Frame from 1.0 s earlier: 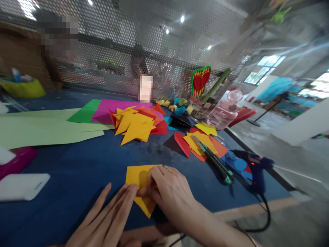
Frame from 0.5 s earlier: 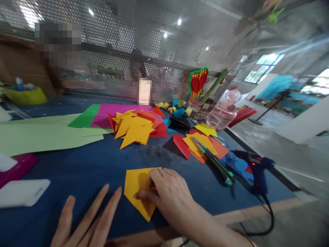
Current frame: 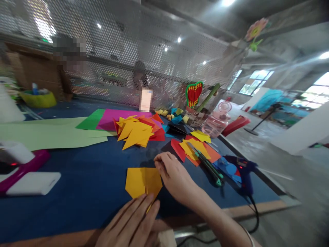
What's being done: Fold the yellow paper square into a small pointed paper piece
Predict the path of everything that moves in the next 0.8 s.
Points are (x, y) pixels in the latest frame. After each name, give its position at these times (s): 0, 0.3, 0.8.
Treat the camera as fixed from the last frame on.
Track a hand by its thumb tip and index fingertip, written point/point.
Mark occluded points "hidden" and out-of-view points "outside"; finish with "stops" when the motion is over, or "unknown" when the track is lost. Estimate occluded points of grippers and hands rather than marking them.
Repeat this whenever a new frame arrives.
folded yellow paper: (144, 184) (143, 184) (150, 188)
left hand: (147, 225)/(157, 206) (143, 230)/(155, 212) (130, 235)/(149, 215)
right hand: (157, 164)/(155, 165) (145, 163)/(144, 165) (144, 168)/(138, 164)

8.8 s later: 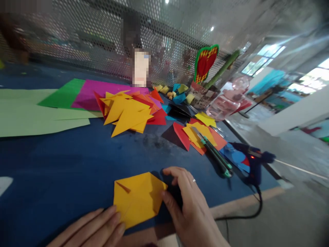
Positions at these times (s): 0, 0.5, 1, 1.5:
folded yellow paper: (138, 198) (137, 201) (139, 202) (137, 211)
right hand: (166, 187)/(164, 174) (152, 211)/(153, 178) (166, 213)/(163, 192) (152, 184)/(145, 191)

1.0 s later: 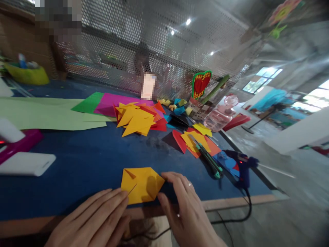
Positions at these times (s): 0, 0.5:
left hand: (115, 223)/(128, 215) (118, 231)/(128, 216)
right hand: (162, 195)/(161, 178) (153, 174)/(146, 179)

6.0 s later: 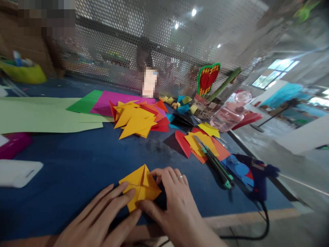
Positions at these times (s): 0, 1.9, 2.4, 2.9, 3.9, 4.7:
folded yellow paper: (140, 187) (153, 185) (148, 174) (150, 171) (156, 174) (161, 171)
right hand: (143, 200)/(150, 181) (159, 153)/(154, 171) (167, 163)/(156, 166) (154, 187)/(145, 163) (155, 194)/(145, 178) (163, 181)/(153, 165)

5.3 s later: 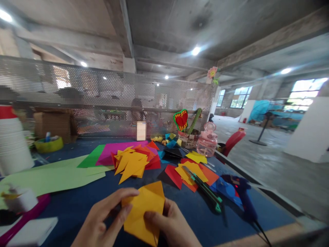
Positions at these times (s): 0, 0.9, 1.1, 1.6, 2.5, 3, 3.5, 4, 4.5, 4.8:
folded yellow paper: (144, 211) (144, 213) (144, 212) (142, 218) (137, 220) (138, 223) (136, 225) (137, 227) (135, 232) (134, 208)
left hand: (128, 207)/(131, 191) (129, 218)/(139, 207) (128, 220)/(137, 213) (129, 220)/(139, 214) (129, 219)/(132, 219) (125, 221)/(133, 208) (125, 214)/(127, 194) (126, 225)/(134, 207) (131, 217)/(136, 213) (128, 211)/(125, 214)
right hand: (144, 215)/(136, 203) (141, 215)/(135, 208) (141, 214)/(136, 212) (139, 217)/(131, 212) (140, 222)/(133, 221) (141, 225)/(130, 217) (137, 228)/(131, 224) (134, 227)/(126, 223) (138, 231)/(131, 236) (138, 211)/(138, 194)

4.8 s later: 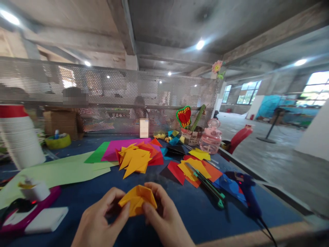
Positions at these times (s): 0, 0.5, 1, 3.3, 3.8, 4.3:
folded yellow paper: (138, 200) (135, 211) (140, 213) (138, 213) (138, 212) (139, 210)
left hand: (132, 203)/(129, 206) (138, 213)/(135, 197) (126, 236)/(144, 218) (129, 218)/(131, 225) unknown
right hand: (141, 204)/(141, 188) (143, 206)/(136, 207) (147, 209)/(144, 193) (149, 212)/(146, 220) (145, 209)/(144, 212) (152, 212)/(141, 212)

